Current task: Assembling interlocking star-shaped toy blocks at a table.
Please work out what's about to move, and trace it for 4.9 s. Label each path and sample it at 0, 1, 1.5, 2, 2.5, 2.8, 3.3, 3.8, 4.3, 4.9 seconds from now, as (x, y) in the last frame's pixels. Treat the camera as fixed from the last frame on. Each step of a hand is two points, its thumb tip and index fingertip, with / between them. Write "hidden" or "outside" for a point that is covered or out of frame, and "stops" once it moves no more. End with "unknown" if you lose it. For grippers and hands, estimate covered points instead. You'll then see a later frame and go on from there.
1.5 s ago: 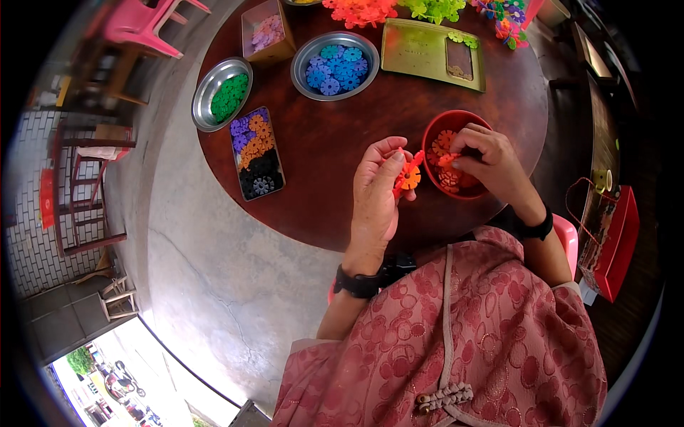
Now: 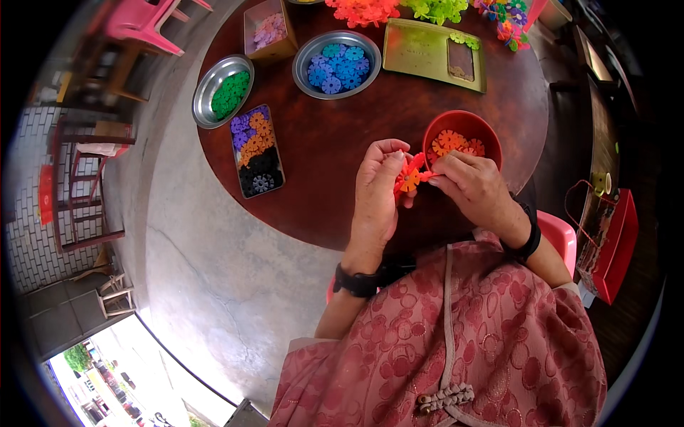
red and orange toy block flower assembly: (410, 176) (389, 168) (402, 170) (401, 165) (402, 162) (404, 160) (410, 160) (414, 168) stops
red star-shaped toy block: (427, 175) (406, 163) (419, 166) (419, 155) (417, 148) (413, 142) (418, 141) hidden hidden hidden
left hand: (397, 148)/(405, 144) (372, 145)/(378, 138) (382, 146)/(390, 140) (380, 145)/(390, 132) (382, 145)/(386, 132) (383, 144)/(389, 139) (389, 144)/(393, 140) (392, 153)/(398, 149) (394, 158)/(402, 156) (404, 146)/(412, 140)
right hand: (434, 175)/(441, 169) (454, 153)/(452, 143) (452, 157)/(447, 139) (449, 155)/(442, 139) (450, 153)/(447, 144) (454, 147)/(452, 137) (445, 161)/(449, 154) (438, 169)/(443, 162) (432, 176)/(440, 169) (448, 157)/(446, 144)

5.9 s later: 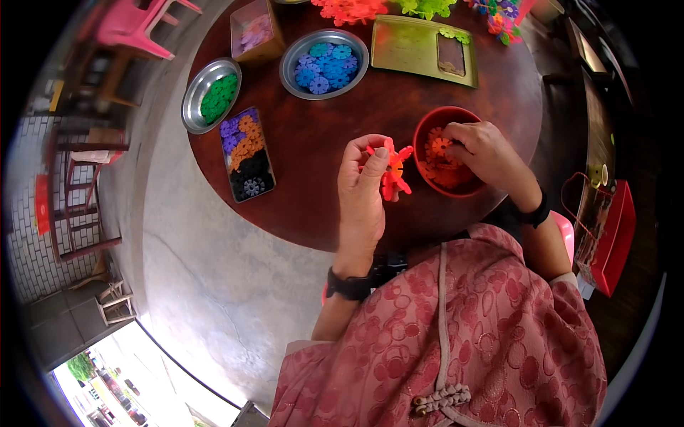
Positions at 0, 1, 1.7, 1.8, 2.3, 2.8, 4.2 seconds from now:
left hand: (379, 145)/(383, 137) (382, 146)/(387, 137) (360, 139)/(381, 133) (358, 139)/(380, 133) (361, 139)/(381, 134) (362, 140)/(383, 136) (368, 140)/(384, 135)
right hand: (452, 144)/(450, 135) (438, 150)/(427, 139) (439, 148)/(429, 136) (441, 145)/(431, 133) (448, 149)/(437, 127) (451, 157)/(440, 141) (451, 155)/(444, 148)

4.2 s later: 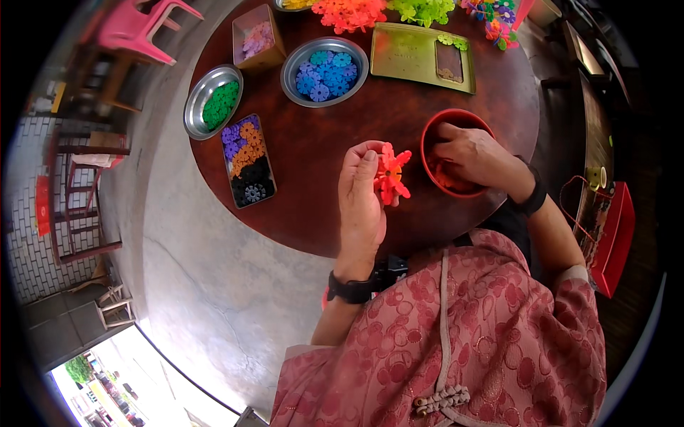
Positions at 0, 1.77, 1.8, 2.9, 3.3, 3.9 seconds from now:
red and orange toy block flower assembly: (391, 174) (398, 176) (399, 176) (404, 188) (403, 183) (384, 162)
red star-shaped toy block: hidden (419, 172) (420, 172) (418, 189) (419, 183) (405, 168)
left hand: (367, 147)/(383, 143) (376, 148)/(385, 157) (377, 149)/(385, 158) (388, 161)/(392, 172) (386, 157)/(392, 166) (367, 150)/(365, 143)
right hand: (448, 162)/(442, 155) (427, 174)/(430, 165) (427, 174)/(430, 165) (429, 191)/(437, 189) (431, 184)/(432, 175) (456, 156)/(445, 144)

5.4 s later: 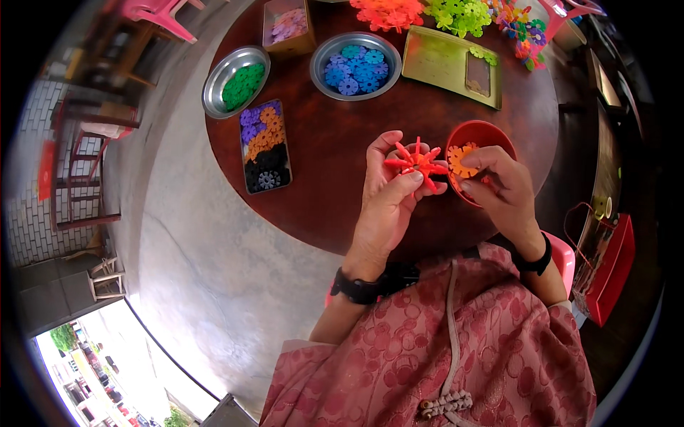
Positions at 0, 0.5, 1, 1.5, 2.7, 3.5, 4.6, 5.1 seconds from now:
red and orange toy block flower assembly: (417, 165) (416, 169) (411, 165) (404, 160) (424, 179) (393, 175) (389, 183) (383, 178)
orange star-shaped toy block: (463, 160) (465, 180) (455, 173) (454, 175) (436, 172) (424, 192) (403, 206) (391, 201)
left hand: (413, 159)/(402, 130) (405, 150)/(405, 135) (400, 152)/(396, 129) (388, 145)/(399, 127) (413, 153)/(421, 148) (389, 154)/(388, 139) (392, 163)/(386, 163) (356, 153)/(370, 145)
right hand: (466, 178)/(470, 165) (475, 172)/(473, 164) (466, 170)/(462, 160) (459, 179)/(459, 168) (449, 174)/(446, 163) (435, 192)/(433, 183) (419, 210)/(415, 201) (481, 145)/(480, 133)

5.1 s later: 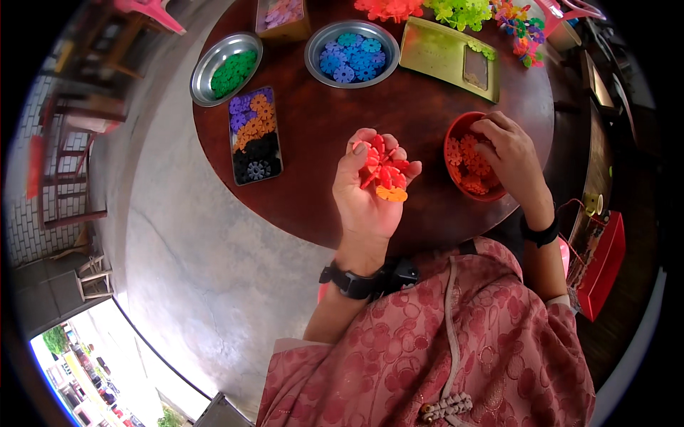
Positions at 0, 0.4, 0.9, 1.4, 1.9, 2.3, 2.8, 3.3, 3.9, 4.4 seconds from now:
red and orange toy block flower assembly: (383, 169) (386, 167) (394, 163) (396, 170) (392, 173) (389, 179) (391, 181) (408, 160) (397, 174) (395, 177)
orange star-shaped toy block: (391, 193) (391, 199) (397, 190) (391, 183) (394, 177) (388, 183) (392, 186) (414, 152) (391, 162) (389, 168)
orange star-shaped toy block: hidden hidden (475, 145) (429, 183) (415, 182) (409, 193) (408, 196) (432, 165) (410, 180) (404, 186)
left hand: (354, 142)/(370, 134) (348, 140)/(381, 121) (358, 138)/(385, 138) (360, 136)/(389, 140) (359, 140)/(380, 144) (358, 144)/(377, 154) (354, 148)/(378, 156) (393, 136)/(393, 129) (372, 138)/(383, 146) (367, 138)/(381, 148)
right hand: (481, 138)/(481, 126) (473, 146)/(473, 143) (482, 139)/(482, 136) (435, 182)/(437, 173) (423, 181)/(426, 174) (414, 194)/(419, 187) (415, 195)/(419, 191) (433, 169)/(441, 164) (412, 186)/(423, 180) (413, 190)/(419, 184)

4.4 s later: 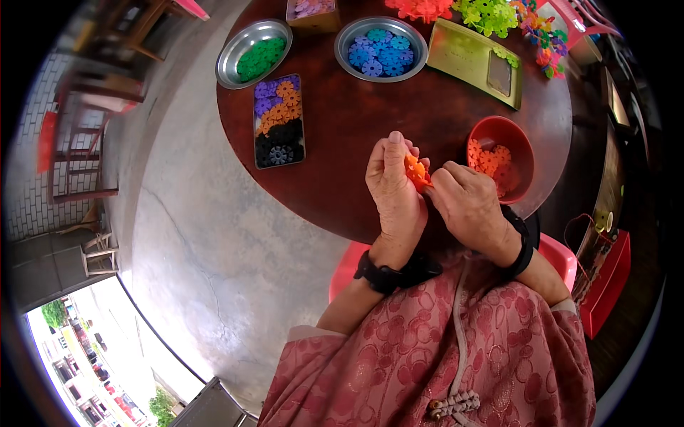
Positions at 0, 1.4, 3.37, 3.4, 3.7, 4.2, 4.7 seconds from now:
red and orange toy block flower assembly: (417, 173) (419, 160) (413, 162) (413, 161) (412, 165) (407, 163) (401, 166)
orange star-shaped toy block: (411, 163) (394, 146) (391, 151) (391, 151) (392, 154) (393, 157) (383, 161)
orange star-shaped toy block: (424, 183) (396, 175) (404, 172) (404, 172) (404, 175) (406, 182) (396, 183)
orange star-shaped toy block: hidden hidden (437, 180) (437, 179) (432, 184) (423, 190) (411, 190)
left hand: (393, 132)/(405, 143) (380, 134)/(422, 120) (370, 132)/(406, 138) (371, 132)/(407, 137) (377, 136)/(404, 140) (373, 139)/(397, 138) (400, 154)/(387, 141)
right hand: (433, 187)/(439, 181) (499, 156)/(492, 142) (444, 182)/(449, 174) (444, 182)/(450, 173) (439, 187)/(446, 180) (439, 198)/(442, 193) (428, 203)/(430, 196)

